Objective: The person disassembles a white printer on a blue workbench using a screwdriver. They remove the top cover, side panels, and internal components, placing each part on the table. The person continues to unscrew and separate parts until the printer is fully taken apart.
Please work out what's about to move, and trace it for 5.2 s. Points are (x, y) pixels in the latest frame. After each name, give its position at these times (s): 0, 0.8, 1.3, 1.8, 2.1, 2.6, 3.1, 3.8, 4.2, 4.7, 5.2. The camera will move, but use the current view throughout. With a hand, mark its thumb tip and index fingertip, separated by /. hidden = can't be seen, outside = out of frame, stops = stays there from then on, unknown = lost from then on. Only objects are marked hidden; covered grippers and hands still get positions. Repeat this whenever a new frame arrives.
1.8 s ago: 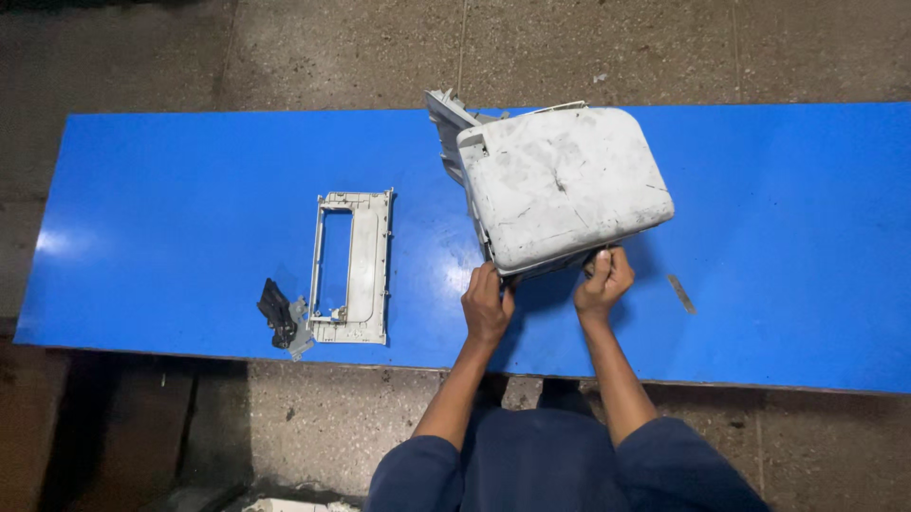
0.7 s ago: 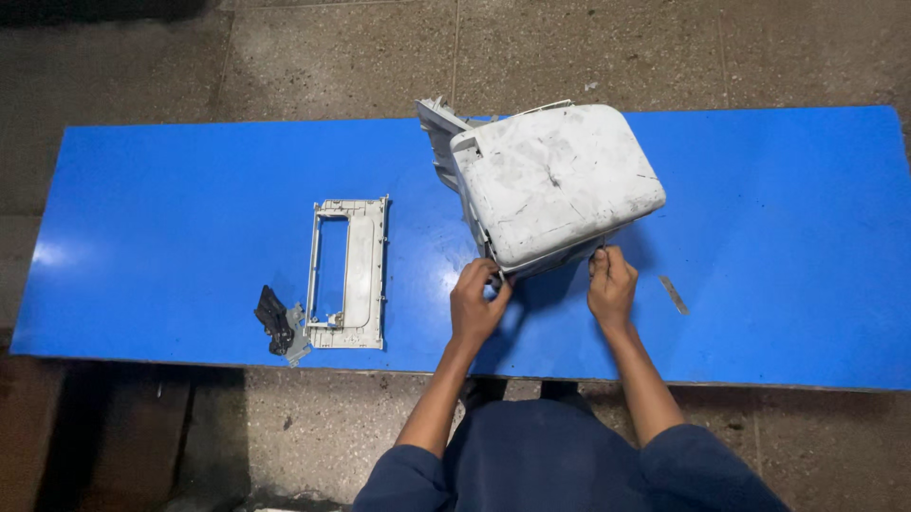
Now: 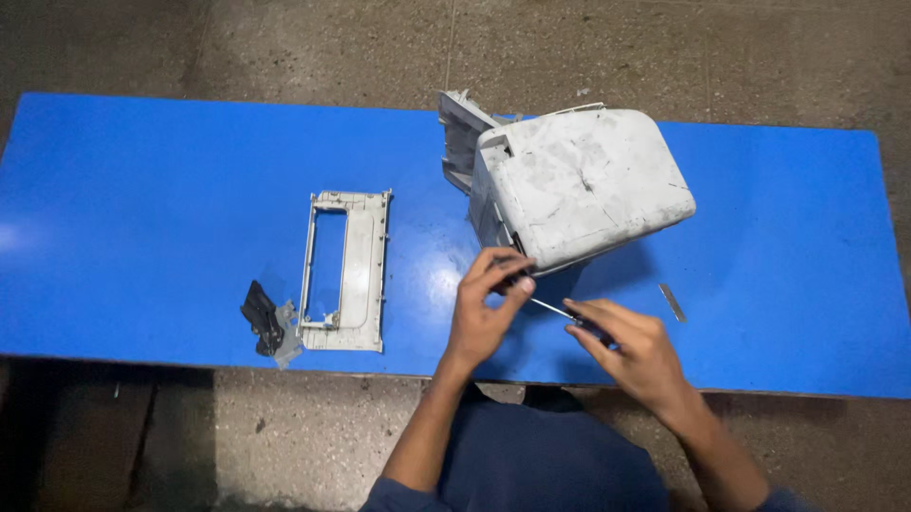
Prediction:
purple-handled screwdriver: (572, 317) (540, 261) (520, 224) (534, 220) (518, 228) (491, 241) (487, 242) (507, 249) (516, 281) (616, 322) (602, 284)
left hand: (525, 283)/(526, 258) (528, 229)/(517, 209) (516, 232)/(526, 214) (529, 227)/(541, 220) (521, 236)/(518, 236) (501, 236)/(508, 232) (504, 235)/(509, 240) (459, 267)/(462, 243) (447, 260)/(448, 243) (530, 221)/(504, 190) (517, 178)/(508, 179)
right hand: (578, 332)/(577, 302) (509, 218)/(463, 171) (488, 256)/(451, 243) (478, 230)/(472, 218) (477, 238)/(453, 216) (473, 246)/(490, 225) (434, 263)/(443, 259) (452, 273)/(454, 260) (466, 301)/(460, 286) (574, 325)/(558, 315) (649, 170)/(652, 142)

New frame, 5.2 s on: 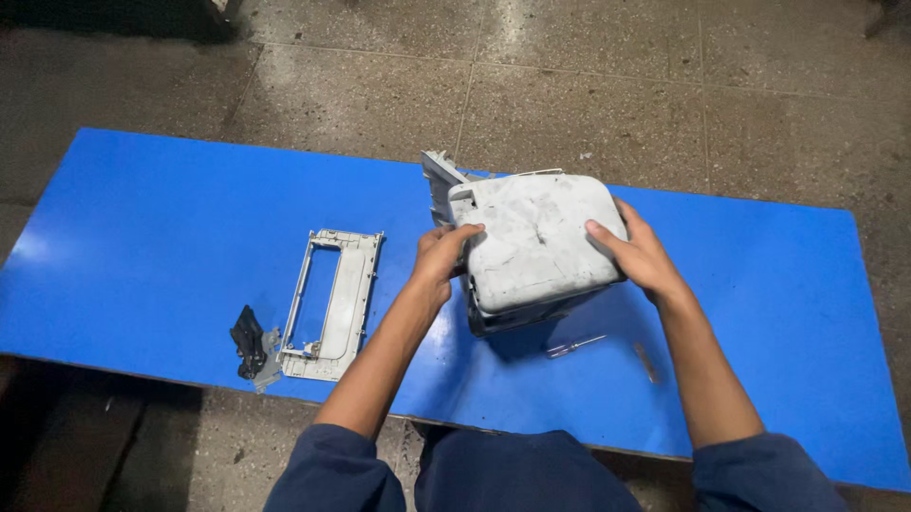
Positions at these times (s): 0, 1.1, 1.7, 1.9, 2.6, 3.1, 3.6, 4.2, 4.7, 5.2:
white printer: (534, 256) (528, 266) (484, 346) (482, 352) (470, 328) (472, 324) (468, 324) (476, 317) stops
white printer side panel: (539, 239) (533, 278) (496, 433) (491, 442) (467, 422) (464, 417) (445, 416) (444, 447) (475, 447) (532, 451)
left hand: (480, 230)/(477, 231) (481, 260)/(448, 229) (421, 395)/(412, 379) (417, 407)/(409, 392) (414, 403)/(405, 385) (412, 400)/(407, 388) (394, 392)/(403, 383) (409, 366)/(414, 364) (420, 422)/(425, 413) (491, 480)/(489, 454)
right hand: (605, 239)/(615, 215) (556, 314)/(603, 282) (523, 455)/(572, 407) (518, 468)/(565, 421) (535, 389)/(523, 366) (506, 356)/(557, 348) (478, 441)/(482, 404) (485, 439)/(482, 430) (512, 459)/(519, 417) (570, 444)/(569, 401)

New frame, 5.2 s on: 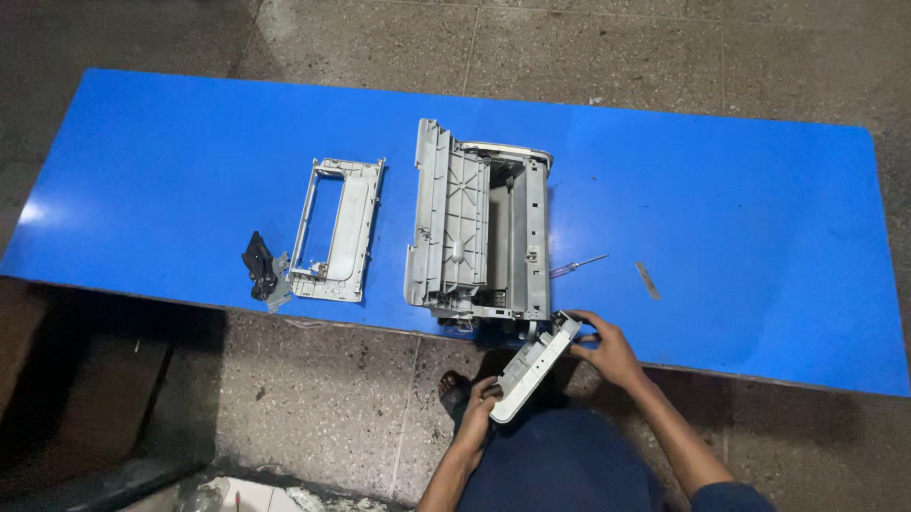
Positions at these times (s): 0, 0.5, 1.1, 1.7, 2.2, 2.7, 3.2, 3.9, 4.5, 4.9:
white printer: (484, 230) (484, 230) (484, 230) (479, 242) (471, 241) (431, 232) (437, 241) (497, 231) (511, 218) (483, 234)
white printer side panel: (534, 370) (502, 417) (259, 323) (295, 238) (301, 228) stops
left hand: (496, 400)/(494, 379) (451, 442)/(450, 414) (243, 375)/(195, 345) (265, 271)/(231, 257) (431, 271)/(431, 249) (383, 204)/(395, 197) (441, 340)/(397, 322) (480, 305)/(471, 257) (536, 314)/(526, 282) (456, 333)/(458, 301)
right hand: (569, 357)/(567, 319) (551, 400)/(547, 358) (513, 386)/(510, 364) (521, 296)/(555, 271) (499, 293)/(532, 278) (443, 309)/(465, 304) (516, 226)/(533, 220) (530, 296)/(534, 307) (538, 325)/(568, 276) (556, 347)/(543, 325)

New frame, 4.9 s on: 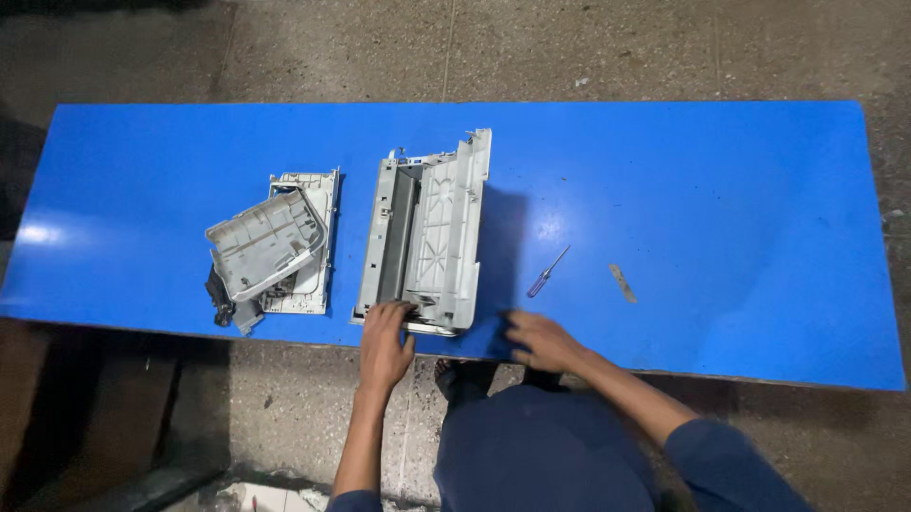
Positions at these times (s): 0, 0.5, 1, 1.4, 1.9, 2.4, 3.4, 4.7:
purple-handled screwdriver: (547, 273) (515, 290) (521, 315) (521, 329) (503, 278) (516, 340) hidden (487, 288)
left hand: (412, 337)/(411, 305) (465, 335)/(414, 301) (467, 336)/(420, 300) (466, 334)/(418, 299) (463, 337)/(421, 301) (467, 337)/(422, 301) (462, 345)/(424, 301) (406, 345)/(399, 331)
right hand: (524, 341)/(510, 319) (520, 294)/(522, 277) (524, 317)/(525, 310) (527, 323)/(527, 320) (502, 293)/(501, 293) (516, 344)/(516, 338) (503, 301)/(509, 289) (437, 347)/(480, 327)

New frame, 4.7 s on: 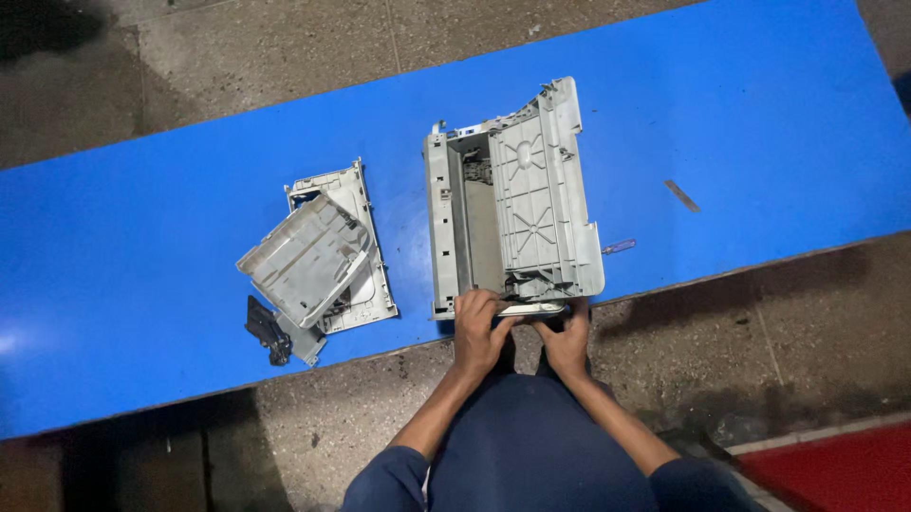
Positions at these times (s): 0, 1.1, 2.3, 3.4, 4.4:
white printer: (512, 213) (532, 212) (510, 200) (522, 255) (516, 235)
left hand: (520, 317)/(507, 306) (511, 324)/(507, 323) (518, 312)/(501, 303) (537, 349)/(522, 339) (517, 346)/(520, 334)
right hand: (531, 313)/(568, 280) (562, 321)/(568, 301) (537, 308)/(575, 272) unknown

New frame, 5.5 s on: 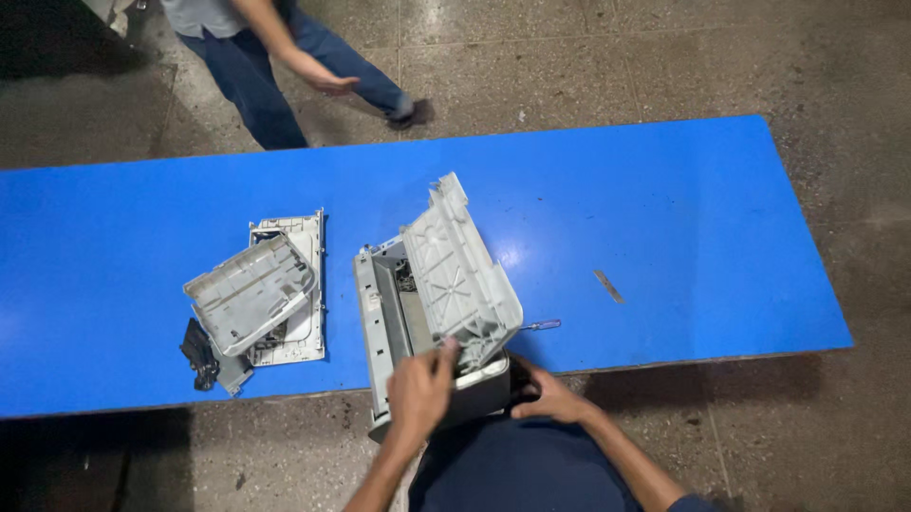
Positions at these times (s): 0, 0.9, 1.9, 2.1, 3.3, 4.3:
white printer: (434, 313) (431, 275) (424, 245) (428, 245) (421, 268) (426, 297)
purple-handled screwdriver: (539, 326) hidden (525, 274) (526, 266) (519, 265) (506, 309)
left hand: (468, 355)/(444, 359) (465, 228)/(430, 217) (449, 183)/(417, 179) (453, 185)/(421, 181) (456, 216)/(421, 214) (457, 258)/(427, 234)
right hand: (508, 408)/(504, 353) (530, 344)/(526, 329) (520, 280)/(517, 274) (524, 283)/(524, 277) (515, 271)/(516, 268) (485, 307)/(492, 307)

